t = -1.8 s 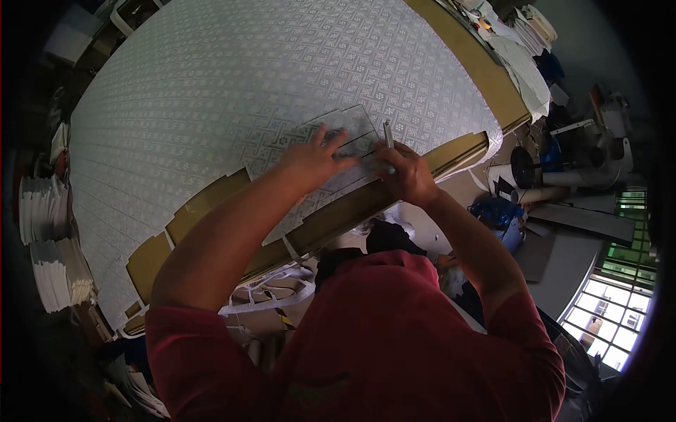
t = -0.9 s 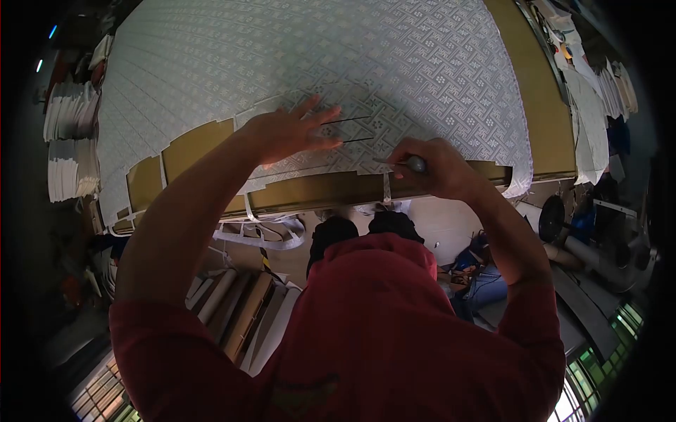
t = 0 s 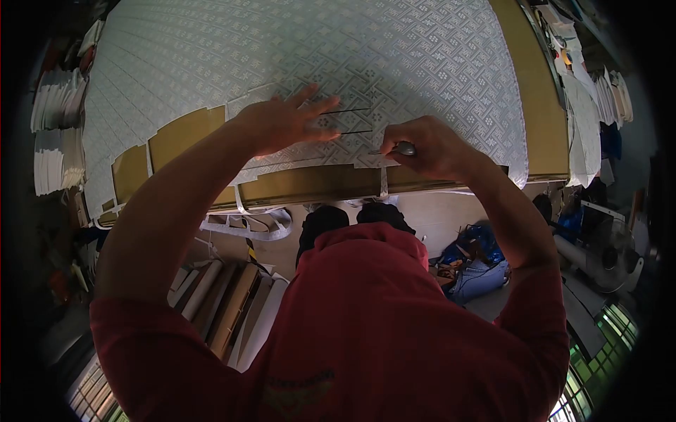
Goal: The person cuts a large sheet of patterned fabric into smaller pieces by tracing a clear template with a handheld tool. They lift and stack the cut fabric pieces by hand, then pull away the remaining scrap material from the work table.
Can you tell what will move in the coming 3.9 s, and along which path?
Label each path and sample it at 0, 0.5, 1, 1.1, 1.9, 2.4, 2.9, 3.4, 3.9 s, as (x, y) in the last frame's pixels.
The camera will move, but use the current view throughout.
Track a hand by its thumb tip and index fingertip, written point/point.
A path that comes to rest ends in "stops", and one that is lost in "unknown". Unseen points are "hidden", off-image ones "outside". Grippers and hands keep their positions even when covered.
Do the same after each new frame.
handheld metal cutting tool: (394, 150) (358, 159) (244, 186) (258, 184) (396, 178) (389, 169) (389, 166) (389, 164) (384, 168)
right hand: (393, 157)/(389, 151) (348, 166)/(347, 160) (242, 189)/(235, 179) (256, 202)/(247, 190) (389, 179)/(398, 172) (384, 166)/(392, 163) (382, 163)/(390, 162) (382, 160)/(389, 158) (377, 162)/(386, 160)

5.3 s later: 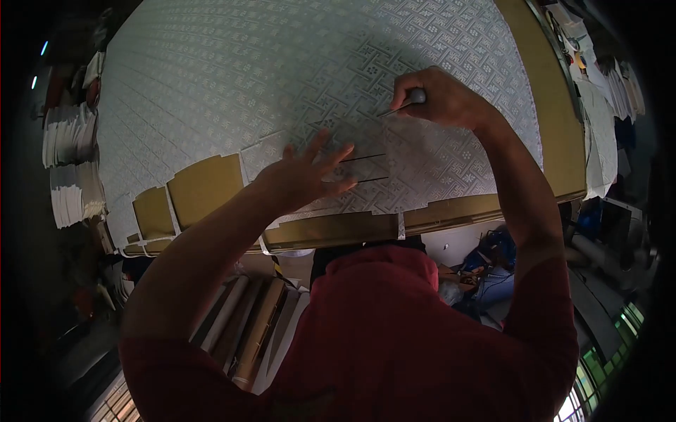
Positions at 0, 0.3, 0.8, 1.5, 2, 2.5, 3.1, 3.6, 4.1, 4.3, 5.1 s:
handheld metal cutting tool: (405, 103) (382, 106) (382, 131) (368, 132) (366, 137) (378, 120) (289, 117) (266, 125) (241, 117) (243, 119) (257, 129)
left hand: (315, 183)/(350, 178) (310, 187)/(349, 182) (317, 186)/(351, 180) (323, 189)/(352, 183) (324, 191)/(352, 183) (325, 190)/(350, 181) (325, 190)/(353, 178) (326, 193)/(353, 178) (330, 197)/(355, 183) (346, 198)/(358, 165) (339, 200)/(357, 162)
right hand: (400, 114)/(396, 107) (382, 117)/(378, 110) (373, 135)/(377, 127) (363, 132)/(370, 125) (359, 138)/(367, 131) (375, 123)/(374, 114) (297, 122)/(291, 117) (266, 132)/(264, 124) (250, 123)/(246, 123) (252, 123)/(247, 124) (256, 138)/(254, 132)

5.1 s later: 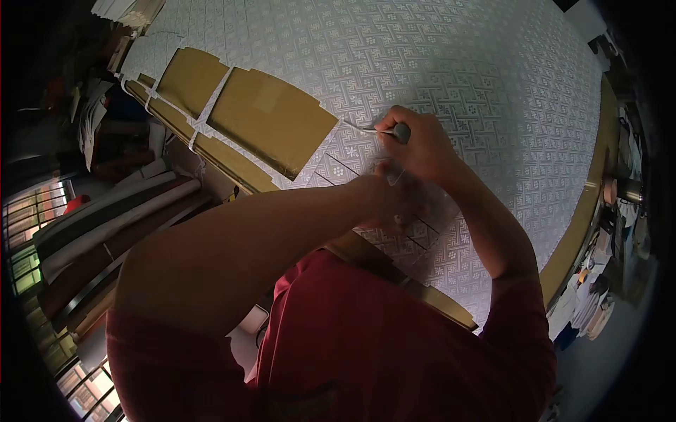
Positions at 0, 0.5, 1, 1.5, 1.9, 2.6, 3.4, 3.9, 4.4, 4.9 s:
clear plastic template with black lines: (375, 198) (375, 198) (375, 198) (375, 198) (375, 198) (375, 198) (383, 196) (387, 193) (473, 242) (475, 247)
handheld metal cutting tool: (390, 132) (357, 124) (365, 113) (353, 101) (340, 98) (314, 142) (451, 242) (425, 230) (490, 283) (484, 278)
cut patterned fabric piece: hidden hidden hidden hidden hidden (376, 196) (376, 196) (376, 196) (382, 183) (208, 53)
left hand: (381, 233)/(417, 220) (397, 239)/(419, 209) (392, 236)/(419, 223) (402, 235)/(423, 213) (395, 242)/(421, 220) (389, 236)/(418, 223) (317, 187)/(326, 166) (320, 166)/(326, 141) (341, 168)/(333, 160) (152, 60)/(142, 56)
right hand: (382, 138)/(384, 130) (349, 128)/(354, 121) (359, 121)/(361, 111) (354, 112)/(351, 104) (350, 111)/(343, 105) (316, 169)/(310, 161) (443, 243)/(447, 234) (407, 236)/(411, 229) (480, 280)/(486, 274) (455, 265)/(465, 255)

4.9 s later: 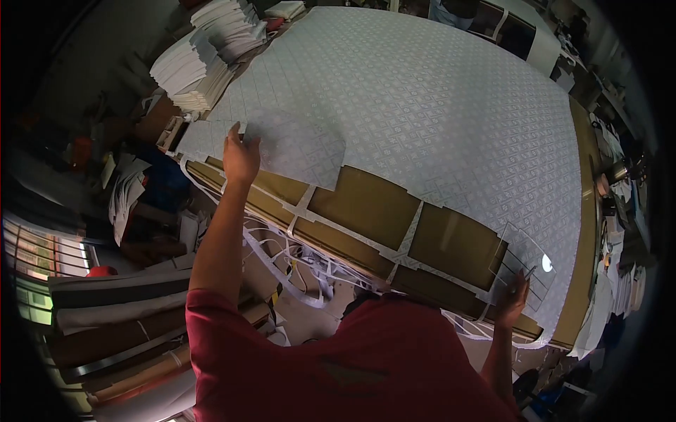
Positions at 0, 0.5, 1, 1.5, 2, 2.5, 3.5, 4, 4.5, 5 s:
handheld metal cutting tool: (537, 284) (532, 281) (527, 277) (526, 279) (558, 302) (559, 310) stops
cut patterned fabric piece: (296, 148) (233, 144) stops
left hand: (266, 141)/(251, 134) (422, 250)/(426, 228) (437, 271)/(444, 255) (446, 270)/(454, 251) (497, 290)/(507, 270) (501, 298)/(515, 275) stops
right hand: (514, 284)/(519, 273) (514, 282)/(522, 273) (510, 281)/(518, 274) (507, 284)/(526, 272) (542, 313)/(550, 307) (542, 318)/(553, 311) stops

